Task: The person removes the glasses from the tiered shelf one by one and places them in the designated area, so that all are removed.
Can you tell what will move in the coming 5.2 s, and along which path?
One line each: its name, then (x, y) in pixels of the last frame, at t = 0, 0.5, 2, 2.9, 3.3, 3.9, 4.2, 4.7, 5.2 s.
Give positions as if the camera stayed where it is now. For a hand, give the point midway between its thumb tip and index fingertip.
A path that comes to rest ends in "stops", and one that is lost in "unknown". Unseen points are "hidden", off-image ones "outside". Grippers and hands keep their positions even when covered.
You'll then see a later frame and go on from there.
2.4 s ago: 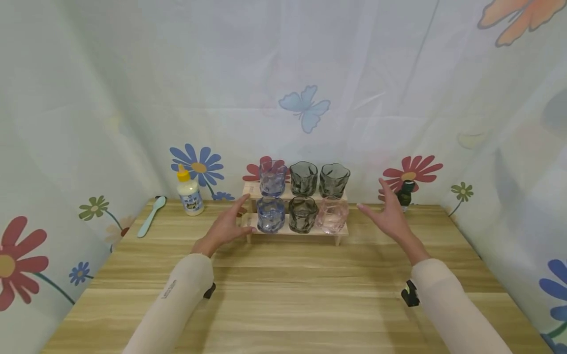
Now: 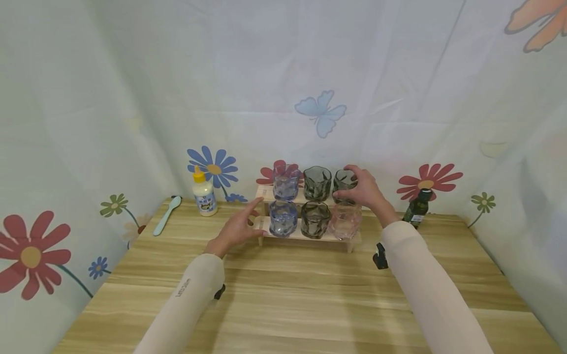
smoky gray glass: (346, 186) (347, 186) (381, 198) (389, 232) (385, 244) (381, 255) stops
right hand: (333, 180) (333, 179) (367, 191) (375, 224) (369, 236) (366, 248) (366, 249) (367, 250) (367, 221)

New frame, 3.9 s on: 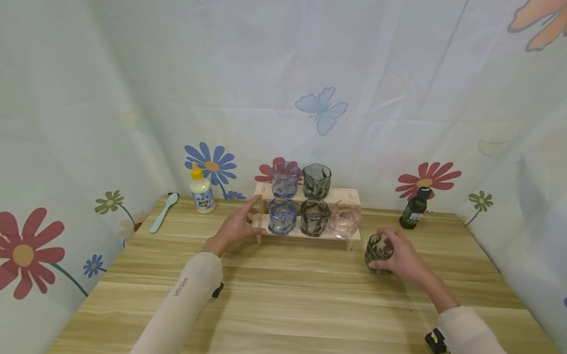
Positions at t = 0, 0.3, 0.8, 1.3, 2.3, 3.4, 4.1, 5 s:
right hand: (365, 246) (365, 247) (366, 248) (366, 220) (320, 177) (302, 175) (301, 175) (306, 171)

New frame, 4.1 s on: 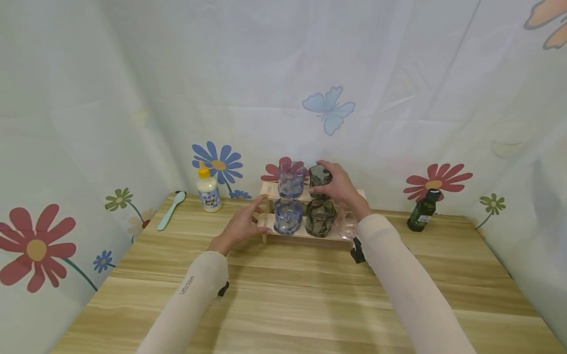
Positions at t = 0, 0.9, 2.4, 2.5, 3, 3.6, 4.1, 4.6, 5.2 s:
smoky gray glass: (321, 180) (326, 178) (385, 193) (390, 196) (408, 210) (427, 228) (429, 241) (427, 251) (425, 256)
right hand: (308, 175) (312, 171) (369, 184) (373, 187) (391, 200) (411, 217) (410, 230) (409, 240) (407, 245)

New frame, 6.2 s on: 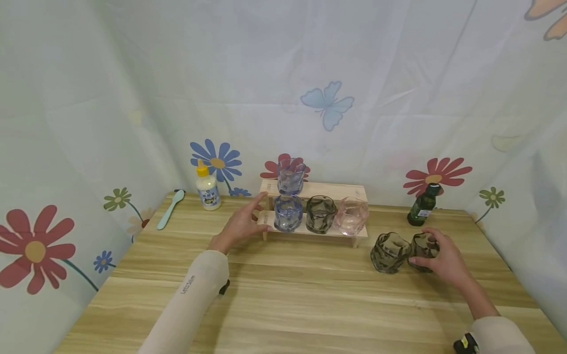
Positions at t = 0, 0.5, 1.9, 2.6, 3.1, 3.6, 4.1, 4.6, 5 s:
right hand: (406, 243) (407, 243) (376, 200) (334, 178) (315, 172) (295, 170) (285, 171) (277, 172) (276, 171)

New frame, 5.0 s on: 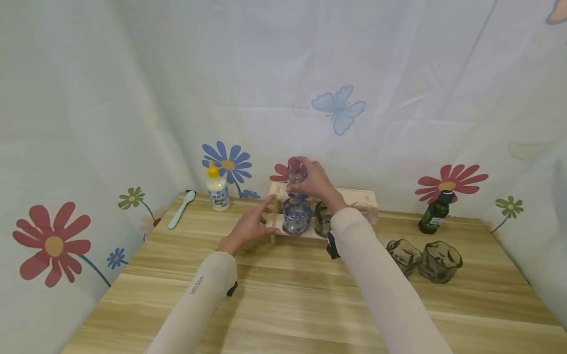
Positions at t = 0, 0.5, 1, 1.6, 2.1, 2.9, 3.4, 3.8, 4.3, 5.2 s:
pale blue glass: (299, 179) (298, 179) (298, 180) (306, 179) (322, 177) (354, 182) (380, 189) (400, 193) (425, 200) (467, 228)
right hand: (286, 174) (286, 174) (285, 175) (294, 173) (308, 171) (341, 175) (367, 181) (385, 185) (409, 193) (452, 215)

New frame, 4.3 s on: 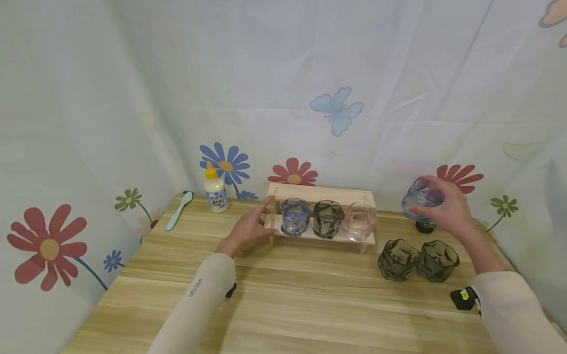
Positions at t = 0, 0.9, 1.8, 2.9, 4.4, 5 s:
pale blue glass: (422, 200) (463, 228) (477, 250) (475, 263) stops
right hand: (406, 193) (449, 215) (468, 237) (460, 250) (411, 214) (367, 209)

